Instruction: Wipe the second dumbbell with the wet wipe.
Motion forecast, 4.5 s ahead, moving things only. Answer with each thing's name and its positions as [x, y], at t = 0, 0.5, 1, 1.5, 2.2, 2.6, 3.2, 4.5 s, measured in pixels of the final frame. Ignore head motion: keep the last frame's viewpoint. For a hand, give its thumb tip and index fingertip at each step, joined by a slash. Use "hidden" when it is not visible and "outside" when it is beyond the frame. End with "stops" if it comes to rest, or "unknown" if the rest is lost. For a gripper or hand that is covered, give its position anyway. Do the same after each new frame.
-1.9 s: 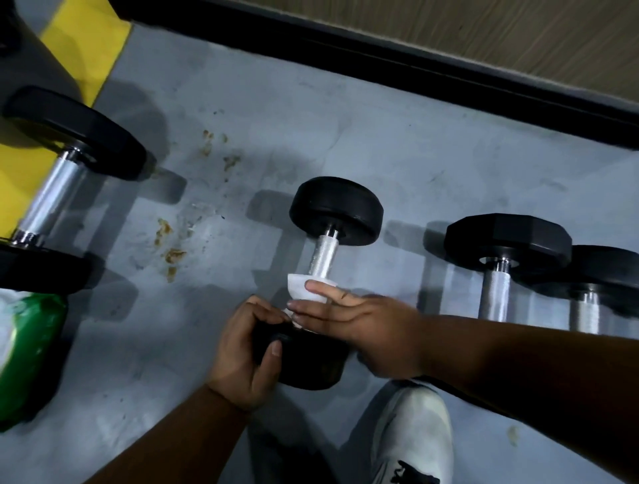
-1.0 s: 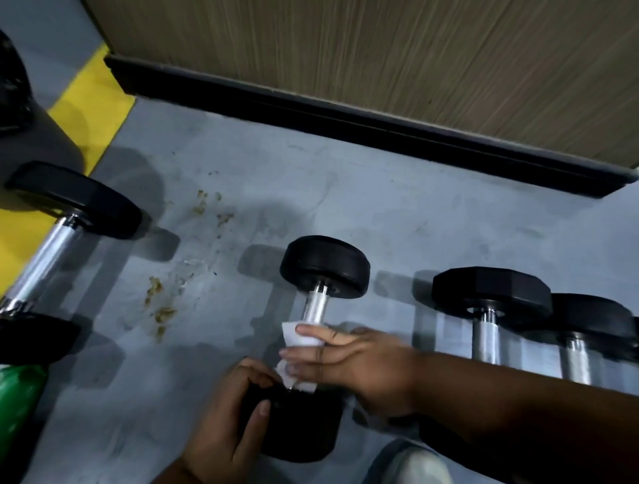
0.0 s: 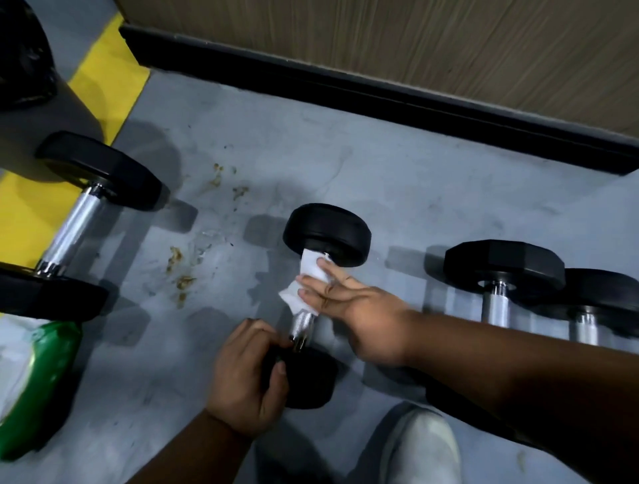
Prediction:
black round-headed dumbbell: [310, 302] [306, 301] [304, 298] [301, 298] [300, 297] [301, 296] [300, 298] [291, 298]
white wet wipe: [306, 280] [300, 307] [296, 307] [298, 285] [291, 312] [291, 311] [299, 277] [288, 307]
left hand: [284, 349]/[287, 348] [282, 348]/[285, 346] [275, 350]/[283, 344] [266, 346]/[275, 343] [266, 346]/[275, 342] [267, 346]/[277, 342] [265, 347]/[272, 344] [255, 339]/[265, 339]
right hand: [358, 322]/[296, 289] [352, 348]/[283, 324] [343, 349]/[278, 327] [353, 320]/[289, 289] [348, 333]/[284, 316] [345, 334]/[284, 313] [344, 319]/[291, 286] [333, 334]/[274, 320]

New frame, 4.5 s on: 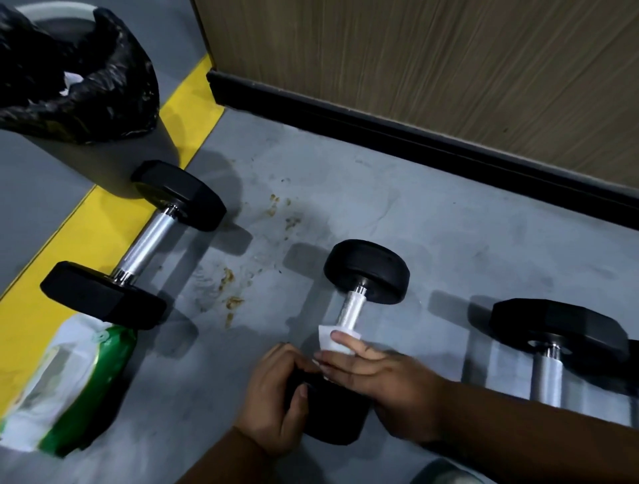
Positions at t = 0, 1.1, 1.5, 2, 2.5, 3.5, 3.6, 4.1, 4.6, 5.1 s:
black round-headed dumbbell: [343, 334] [344, 332] [342, 331] [341, 331] [338, 328] [336, 324] [334, 324] [331, 324] stops
white wet wipe: [334, 341] [335, 328] [331, 339] [326, 344] [338, 302] [322, 331] [320, 328] [329, 299] [329, 304] [312, 334]
left hand: [308, 372]/[314, 371] [303, 367]/[309, 368] [300, 365]/[307, 366] [296, 363]/[304, 365] [295, 364]/[301, 366] [319, 372]/[313, 377] [314, 370]/[307, 374] [310, 370]/[303, 373] [308, 369]/[302, 372] [304, 367]/[298, 371]
right hand: [376, 375]/[321, 353] [377, 365]/[324, 336] [380, 372]/[323, 346] [374, 366]/[321, 346] [385, 338]/[332, 308] [359, 365]/[313, 348] [367, 354]/[315, 337] [375, 332]/[324, 304] [358, 356]/[314, 325] [361, 374]/[307, 357]

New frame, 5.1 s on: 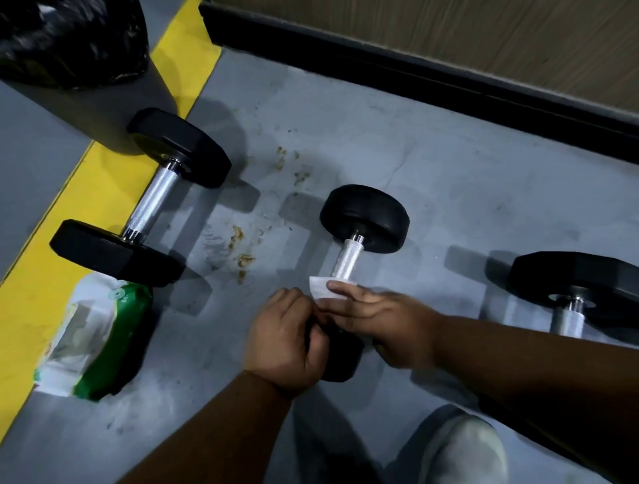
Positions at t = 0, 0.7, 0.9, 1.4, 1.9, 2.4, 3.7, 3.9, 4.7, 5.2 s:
black round-headed dumbbell: [340, 278] [340, 278] [339, 277] [339, 276] [336, 276] [332, 275] [329, 270] [326, 271] [324, 270] [319, 266]
white wet wipe: [324, 289] [329, 283] [337, 259] [331, 274] [325, 289] [331, 252] [315, 283] [323, 253] [321, 248] [309, 273]
left hand: [318, 320]/[312, 325] [316, 320]/[311, 323] [314, 319]/[311, 322] [311, 319]/[308, 322] [303, 315]/[302, 318] [296, 316]/[301, 316] [275, 307]/[286, 306] [273, 308]/[285, 307] [314, 324]/[308, 315] [299, 317]/[296, 309]
right hand: [374, 328]/[320, 311] [375, 320]/[323, 303] [386, 290]/[334, 264] [374, 309]/[323, 289] [377, 300]/[322, 283] [377, 287]/[328, 260] [365, 317]/[304, 297] [369, 297]/[315, 267] [365, 295]/[313, 260] [348, 324]/[295, 292]

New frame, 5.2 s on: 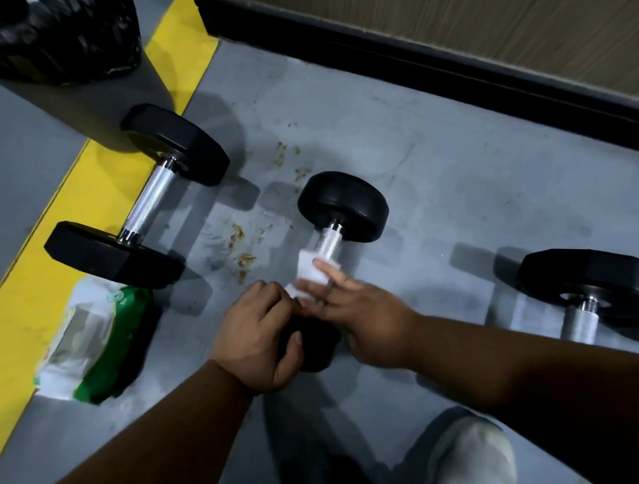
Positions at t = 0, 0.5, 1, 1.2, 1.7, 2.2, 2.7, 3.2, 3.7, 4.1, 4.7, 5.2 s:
black round-headed dumbbell: [321, 266] [319, 266] [317, 266] [317, 266] [315, 264] [309, 262] [306, 264] [301, 262] [300, 261] [299, 260] [292, 260] [290, 257]
white wet wipe: [310, 273] [308, 279] [316, 243] [305, 275] [302, 277] [307, 239] [307, 241] [292, 263] [290, 264] [284, 260] [294, 234] [275, 260]
left hand: [301, 320]/[297, 311] [300, 320]/[297, 311] [299, 318]/[298, 310] [297, 319]/[294, 310] [291, 313]/[290, 308] [280, 307]/[282, 304] [311, 327]/[306, 315] [294, 321]/[294, 309] [290, 317]/[286, 309] [285, 315]/[284, 306] [275, 311]/[278, 302] [266, 308]/[272, 298]
right hand: [352, 325]/[296, 293] [355, 309]/[301, 280] [362, 284]/[312, 248] [351, 317]/[291, 294] [358, 298]/[297, 272] [363, 276]/[307, 242] [348, 293]/[293, 263] [339, 303]/[274, 285] [342, 283]/[282, 256] [336, 289]/[279, 264] [329, 288]/[279, 248] [311, 308]/[256, 281]

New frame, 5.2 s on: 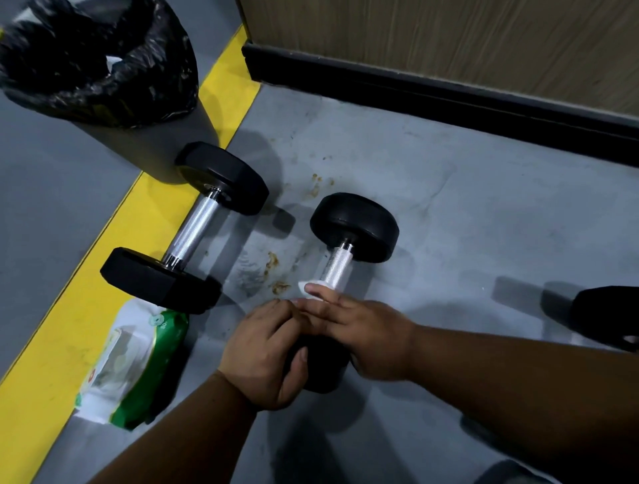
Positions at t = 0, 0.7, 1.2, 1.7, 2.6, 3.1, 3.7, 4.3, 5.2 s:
black round-headed dumbbell: [329, 287] [320, 286] [319, 281] [317, 282] [298, 272] [299, 271] [294, 272] [295, 270] [285, 268]
white wet wipe: [310, 289] [321, 264] [305, 292] [316, 266] [294, 272] [288, 277] [295, 249] [283, 276] [286, 248]
left hand: [305, 339]/[309, 329] [289, 327]/[294, 320] [282, 322]/[290, 316] [291, 333]/[295, 312] [271, 322]/[274, 308] [269, 320]/[272, 307] [266, 317]/[270, 306] [259, 315]/[266, 303] [242, 306]/[255, 298]
right hand: [345, 340]/[293, 310] [355, 318]/[307, 283] [346, 328]/[301, 307] [345, 316]/[304, 272] [329, 321]/[281, 288] [324, 316]/[276, 293] [334, 289]/[286, 255] [321, 306]/[273, 288] [332, 273]/[280, 249]

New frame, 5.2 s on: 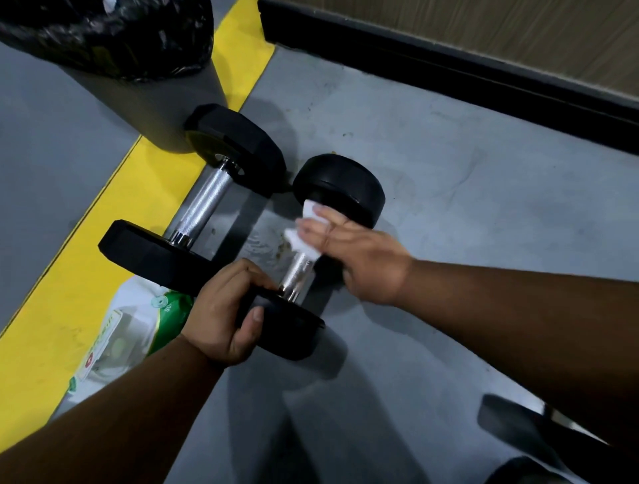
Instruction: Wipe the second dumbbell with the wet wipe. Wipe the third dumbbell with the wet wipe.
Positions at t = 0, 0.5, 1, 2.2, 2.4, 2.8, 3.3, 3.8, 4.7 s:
black round-headed dumbbell: [307, 252] [305, 253] [304, 247] [291, 244] [294, 244] [291, 249] stops
white wet wipe: [307, 231] [310, 231] [292, 251] [291, 228] [315, 239] [524, 314] outside outside outside
left hand: [264, 293]/[273, 284] [262, 293]/[271, 284] [303, 312]/[297, 307] [272, 297]/[271, 294] [277, 301]/[276, 295] [419, 395]/[428, 365] outside outside outside
right hand: [355, 260]/[299, 231] [338, 288]/[286, 254] [318, 300]/[270, 273] [304, 231]/[274, 224] [343, 236]/[312, 229] [582, 307]/[524, 297] outside outside outside

